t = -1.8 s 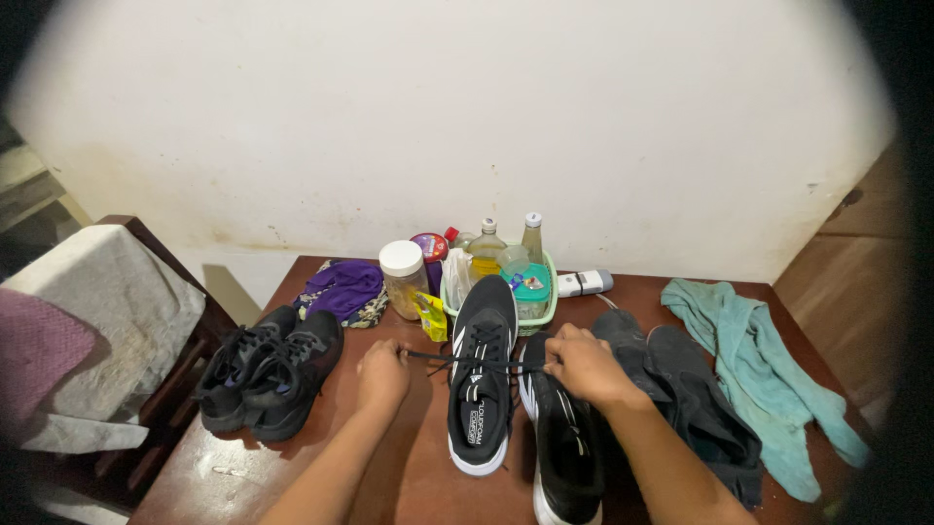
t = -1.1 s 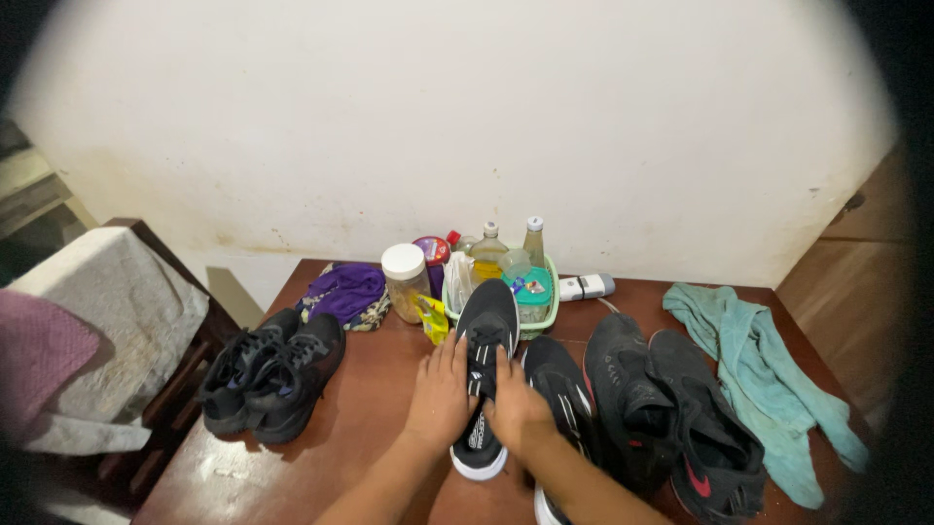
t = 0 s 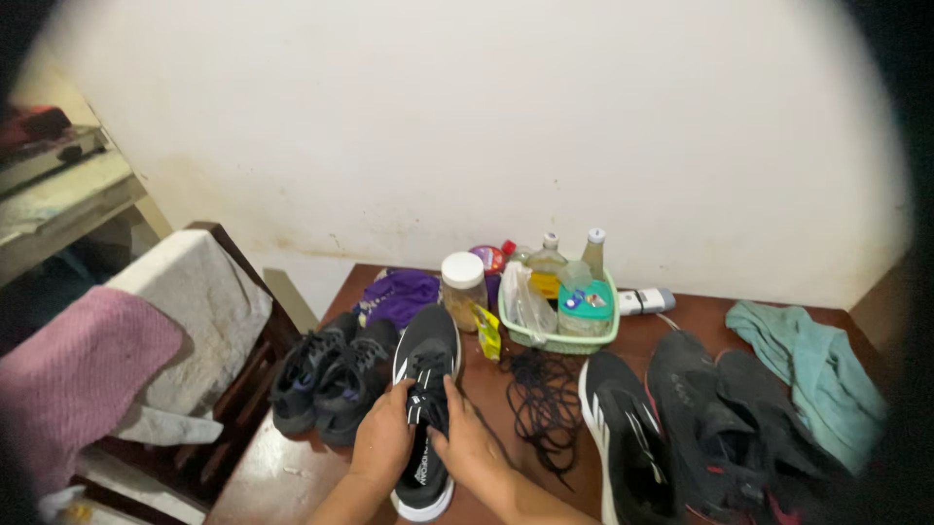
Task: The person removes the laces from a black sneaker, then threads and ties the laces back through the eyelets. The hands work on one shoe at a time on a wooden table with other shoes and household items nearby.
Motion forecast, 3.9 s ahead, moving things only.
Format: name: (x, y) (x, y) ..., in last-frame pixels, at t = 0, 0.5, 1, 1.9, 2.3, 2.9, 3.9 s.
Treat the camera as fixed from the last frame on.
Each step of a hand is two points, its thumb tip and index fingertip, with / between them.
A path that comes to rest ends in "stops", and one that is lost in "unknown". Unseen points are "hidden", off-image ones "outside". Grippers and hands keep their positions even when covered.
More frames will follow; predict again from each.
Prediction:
left hand: (409, 418)/(409, 376) (390, 392)/(377, 373) (397, 385)/(383, 365) (517, 444)/(524, 417) (567, 489)/(553, 439) (531, 471)/(532, 465) (509, 405)/(499, 416)
right hand: (430, 432)/(454, 373) (417, 444)/(437, 391) (538, 413)/(544, 382) (595, 435)/(612, 409) (596, 436)/(613, 409) (599, 455)/(611, 408) (604, 454)/(613, 410)

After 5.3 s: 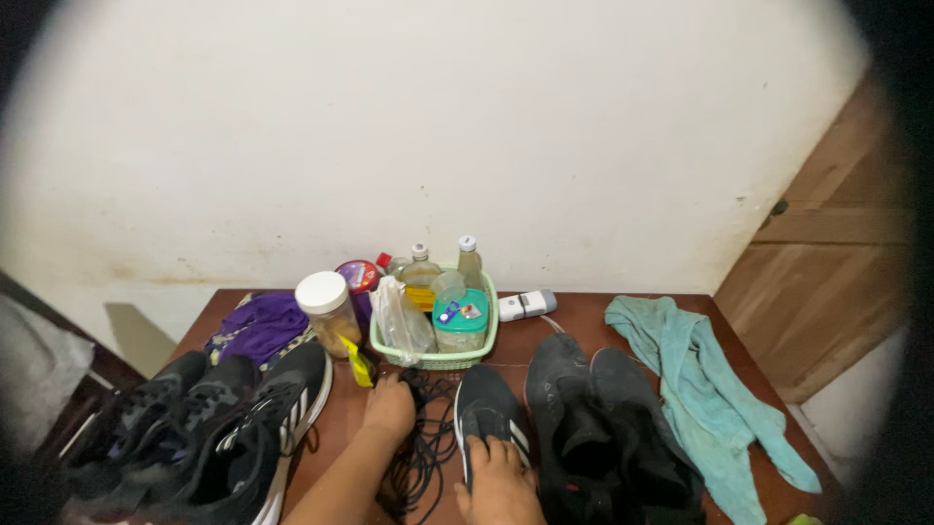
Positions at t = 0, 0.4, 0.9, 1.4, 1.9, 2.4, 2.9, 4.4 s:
unlaced black sneaker with white stripes: (495, 455) (495, 455) (495, 464) (486, 458) (408, 414) (405, 421) stops
black shoelace: (420, 437) (403, 447) (354, 486) (375, 510) outside (346, 524) (346, 491) (440, 455)
left hand: (402, 398)/(401, 391) (371, 381)/(371, 353) (306, 315)/(288, 261) (389, 401)/(339, 341) (383, 425)/(360, 373) (374, 426)/(360, 381) (373, 403)/(346, 345) (379, 378)/(383, 361)
right hand: (457, 490)/(475, 442) (458, 486)/(481, 437) (505, 455)/(502, 416) (503, 446)/(504, 429) (425, 406)/(426, 366) (404, 417)/(399, 368) (371, 366)/(369, 375) (441, 358)/(450, 332)

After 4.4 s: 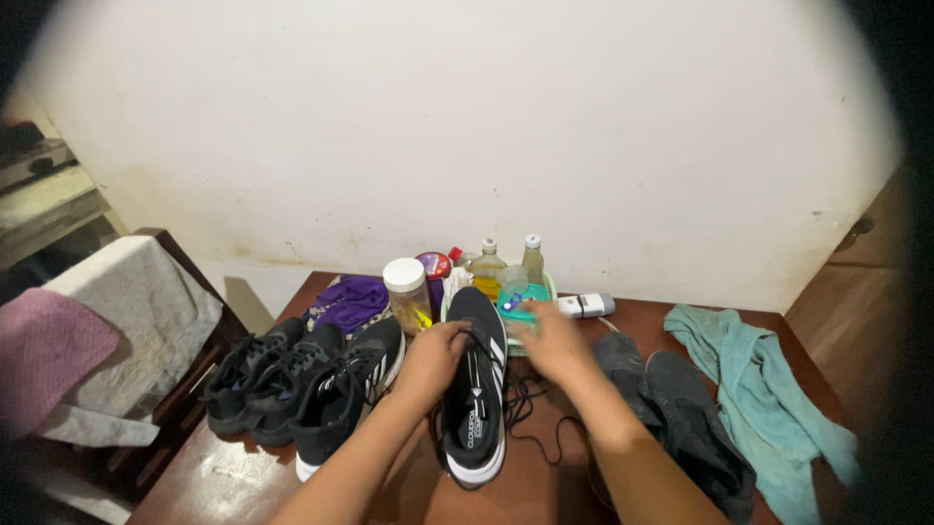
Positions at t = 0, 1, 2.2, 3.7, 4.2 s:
black shoelace: (514, 397) (522, 409) stops
left hand: (464, 335)/(467, 323) (482, 337)/(485, 321) (469, 349)/(476, 297) (484, 352)/(475, 329) (472, 346)/(470, 325)
right hand: (516, 327)/(524, 307) (491, 349)/(493, 358) (484, 339)/(486, 341) (490, 323)/(493, 323) (489, 331)/(496, 333)

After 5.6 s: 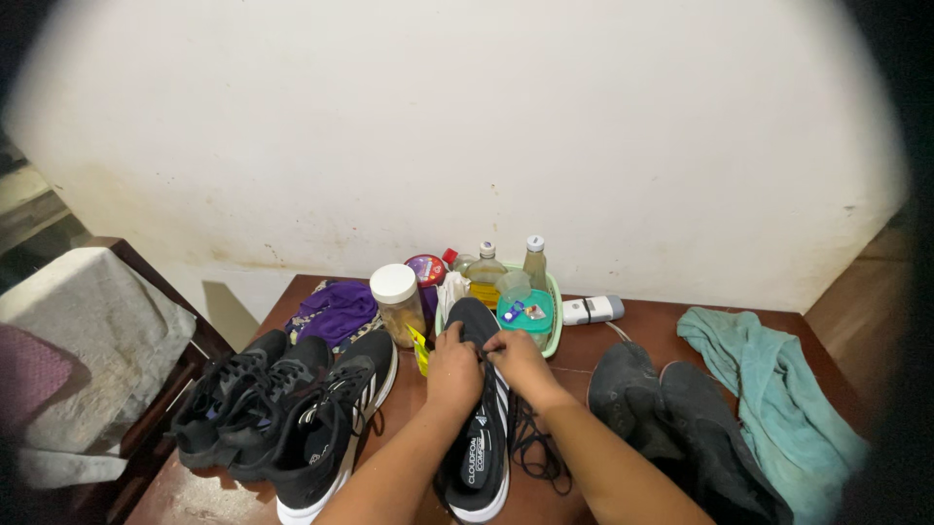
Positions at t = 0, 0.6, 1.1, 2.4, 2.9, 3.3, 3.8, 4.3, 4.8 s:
black shoelace: (531, 442) (526, 450) (437, 445) (434, 459) (436, 468) stops
left hand: (479, 363)/(474, 356) (473, 354)/(473, 349) (464, 363)/(463, 349) (460, 366)/(449, 357) (455, 365)/(448, 357) (458, 365)/(446, 355) (459, 366)/(447, 355) (459, 368)/(448, 353) (449, 366)/(449, 358)
right hand: (491, 356)/(489, 348) (475, 395)/(495, 336) (475, 389)/(489, 340) (468, 360)/(470, 358) stops

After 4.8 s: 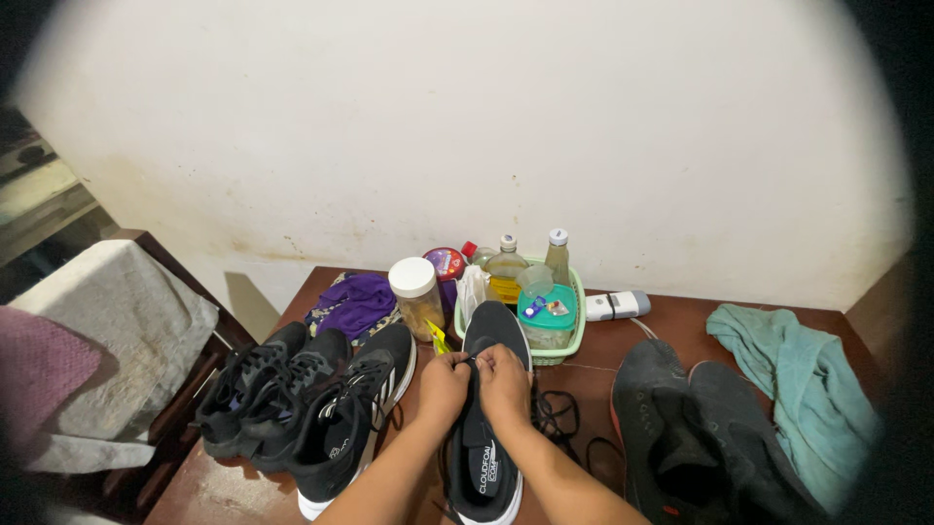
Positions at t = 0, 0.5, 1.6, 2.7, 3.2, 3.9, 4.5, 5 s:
unlaced black sneaker with white stripes: (487, 413) (487, 414) (481, 414) (482, 418) (485, 420) (502, 421) stops
black shoelace: (444, 467) (443, 466) (432, 469) (437, 458) (442, 455) (458, 455) (461, 464) (458, 455)
right hand: (478, 362)/(483, 361) (477, 362)/(482, 360) (477, 361)/(482, 363) (477, 364)/(479, 349) (488, 423)/(490, 366) (503, 405)/(497, 367) (500, 409)/(484, 363) (496, 414)/(483, 368)

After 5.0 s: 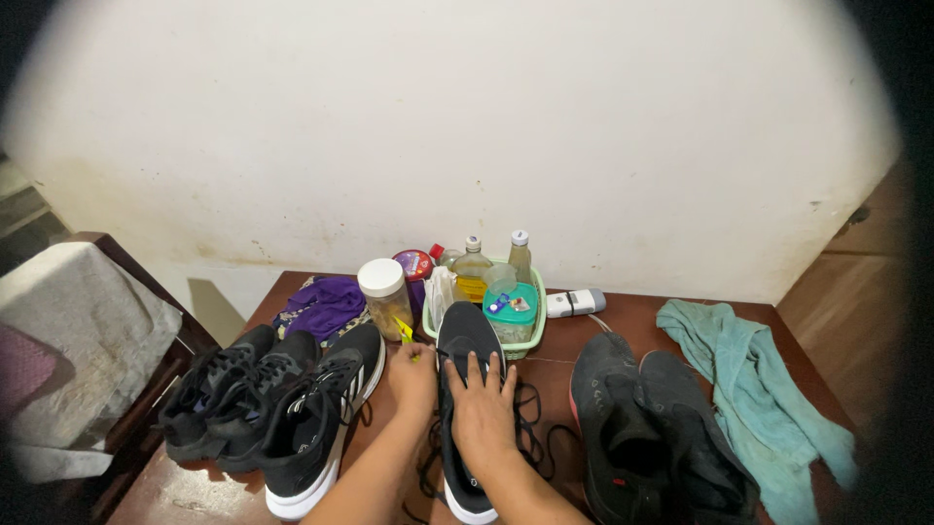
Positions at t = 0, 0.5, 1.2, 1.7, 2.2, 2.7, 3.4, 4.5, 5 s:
left hand: (429, 346)/(427, 352) (409, 333)/(406, 342) (432, 350)/(428, 355) (390, 327)/(394, 331) (421, 357)/(428, 370) (422, 348)/(446, 355) (439, 354)/(440, 358) (438, 357)/(444, 361) (434, 348)/(434, 354)

